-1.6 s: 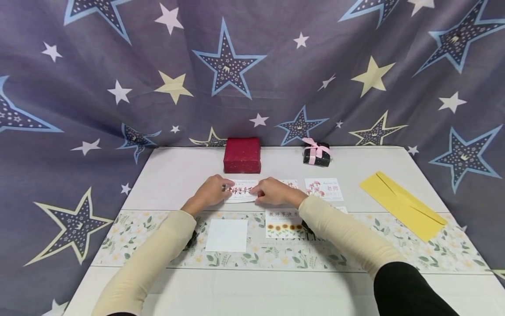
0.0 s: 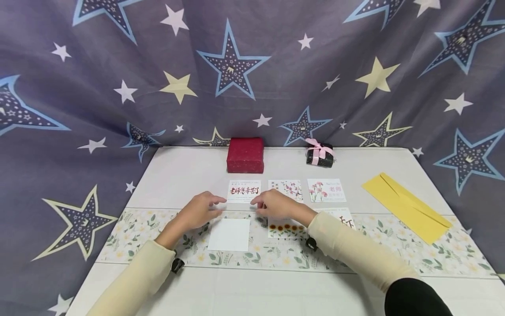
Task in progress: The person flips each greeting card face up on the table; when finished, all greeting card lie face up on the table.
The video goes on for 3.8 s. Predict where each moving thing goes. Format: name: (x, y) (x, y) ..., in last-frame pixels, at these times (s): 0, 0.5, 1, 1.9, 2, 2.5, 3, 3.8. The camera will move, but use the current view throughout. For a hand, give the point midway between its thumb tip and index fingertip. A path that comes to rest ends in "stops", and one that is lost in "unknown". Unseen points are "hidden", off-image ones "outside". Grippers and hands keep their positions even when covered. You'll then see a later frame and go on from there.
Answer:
white greeting card with dark calligraphy and blank back: (229, 234) (229, 234) (229, 234) (229, 234) (230, 233) (229, 228) (227, 217) (234, 218)
left hand: (220, 205) (213, 222) (209, 236) (209, 234) (208, 231) (206, 234) (207, 224) (216, 210)
right hand: (249, 207) (245, 219) (249, 226) (241, 222) (241, 221) (242, 216) (239, 211) (245, 223)

